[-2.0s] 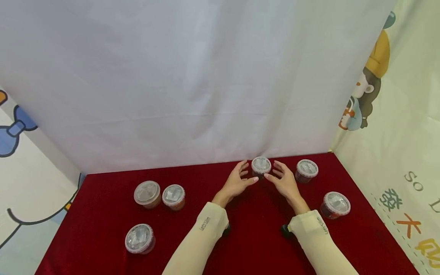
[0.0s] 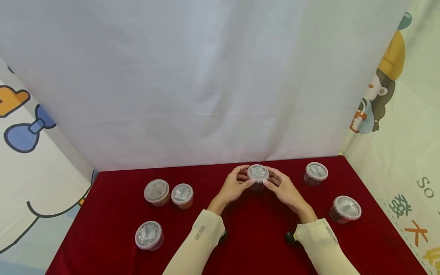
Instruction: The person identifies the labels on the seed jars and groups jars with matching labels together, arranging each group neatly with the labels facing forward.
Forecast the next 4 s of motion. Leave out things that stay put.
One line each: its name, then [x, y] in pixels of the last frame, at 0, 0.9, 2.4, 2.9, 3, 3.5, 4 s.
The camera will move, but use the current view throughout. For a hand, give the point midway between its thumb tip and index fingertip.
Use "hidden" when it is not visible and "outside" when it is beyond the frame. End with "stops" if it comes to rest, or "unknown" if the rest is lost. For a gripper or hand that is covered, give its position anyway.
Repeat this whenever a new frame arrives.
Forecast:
small red-labeled seed jar with clear lid: [258, 176] [246, 188] [234, 193] [234, 197] [233, 197] [231, 198] [231, 201]
left hand: [247, 171] [238, 181] [226, 186] [225, 190] stops
right hand: [258, 172] [247, 181] [236, 184] [234, 187] stops

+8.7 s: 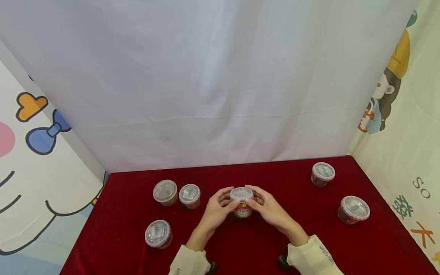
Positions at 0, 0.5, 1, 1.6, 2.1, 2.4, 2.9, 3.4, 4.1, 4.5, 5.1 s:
small red-labeled seed jar with clear lid: [242, 201] [243, 201] [250, 194] [255, 189] [259, 187] stops
left hand: [234, 191] [235, 191] [242, 185] [247, 181] [250, 181] [251, 182] [251, 183] [253, 180] [274, 187] [282, 193] [295, 200]
right hand: [242, 189] [242, 190] [249, 183] [255, 180] [257, 180] [257, 182] [258, 183] [267, 178] [286, 176] [300, 179] [321, 182]

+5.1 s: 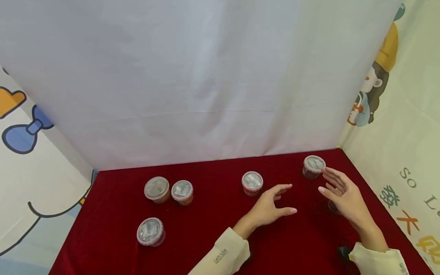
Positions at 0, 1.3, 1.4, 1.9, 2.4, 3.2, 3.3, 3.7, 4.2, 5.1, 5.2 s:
wide red-labeled seed jar with clear lid: [335, 206] [335, 206] [335, 206] [335, 206] [335, 206] [346, 200] [345, 200] [334, 202] [318, 203] [290, 199] [287, 199]
left hand: [287, 194] [309, 197] [311, 198] [320, 198] [328, 197] [328, 198] [327, 198] [317, 199] [303, 196] [279, 189] [277, 189]
right hand: [313, 176] [344, 191] [345, 191] [347, 196] [344, 196] [339, 198] [338, 198] [330, 198] [314, 196] [288, 190] [286, 189]

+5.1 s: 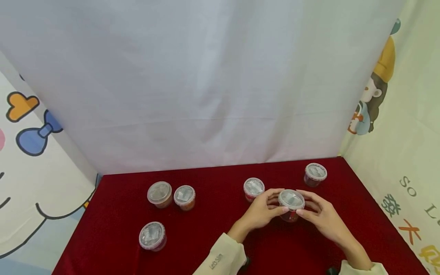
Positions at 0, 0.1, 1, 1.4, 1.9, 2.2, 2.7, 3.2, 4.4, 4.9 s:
wide red-labeled seed jar with clear lid: [291, 205] [288, 204] [273, 205] [270, 206] [268, 208] [265, 207] [264, 208] [260, 208] stops
left hand: [280, 195] [278, 194] [264, 194] [260, 195] [258, 196] [256, 196] [255, 197] [252, 198] [248, 197] [247, 197]
right hand: [289, 196] [287, 195] [273, 195] [270, 195] [266, 197] [264, 197] [261, 196] [258, 195] stops

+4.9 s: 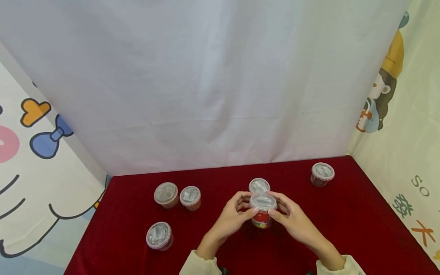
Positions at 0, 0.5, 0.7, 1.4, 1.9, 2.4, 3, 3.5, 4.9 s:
wide red-labeled seed jar with clear lid: [263, 209] [260, 208] [260, 208] [261, 210] [261, 210] [258, 209] [258, 209] [259, 210] [289, 192]
left hand: [252, 197] [251, 197] [252, 197] [251, 197] [252, 197] [249, 197] [248, 198] [250, 198] [279, 187]
right hand: [261, 196] [258, 196] [258, 196] [258, 196] [259, 197] [256, 196] [255, 197] [257, 197] [285, 185]

